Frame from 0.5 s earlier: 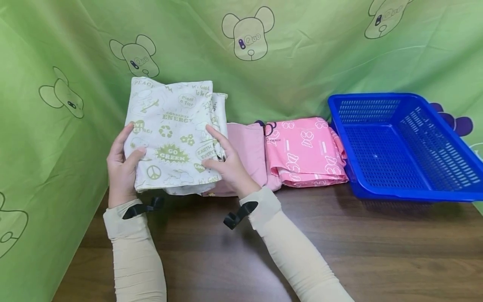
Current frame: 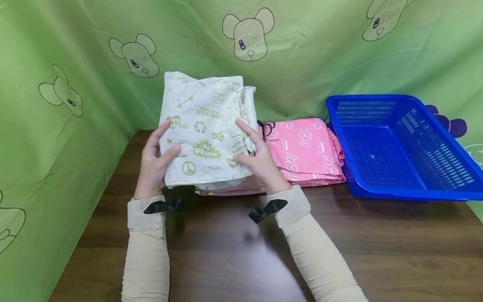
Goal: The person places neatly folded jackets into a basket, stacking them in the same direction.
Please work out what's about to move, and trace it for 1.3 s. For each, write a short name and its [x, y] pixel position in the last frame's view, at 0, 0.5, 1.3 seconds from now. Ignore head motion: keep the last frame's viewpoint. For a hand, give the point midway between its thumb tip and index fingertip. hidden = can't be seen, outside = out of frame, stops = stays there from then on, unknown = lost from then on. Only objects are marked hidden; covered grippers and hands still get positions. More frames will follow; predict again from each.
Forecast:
white jacket with green print: [208, 130] [236, 132] [297, 119]
left hand: [187, 133] [221, 135] [278, 127]
right hand: [248, 138] [277, 137] [341, 126]

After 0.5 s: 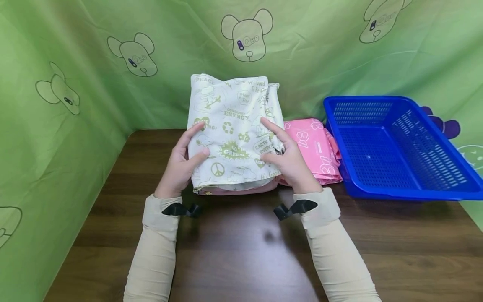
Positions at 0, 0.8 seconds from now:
white jacket with green print: [235, 132] [295, 120]
left hand: [219, 135] [277, 128]
right hand: [275, 137] [338, 127]

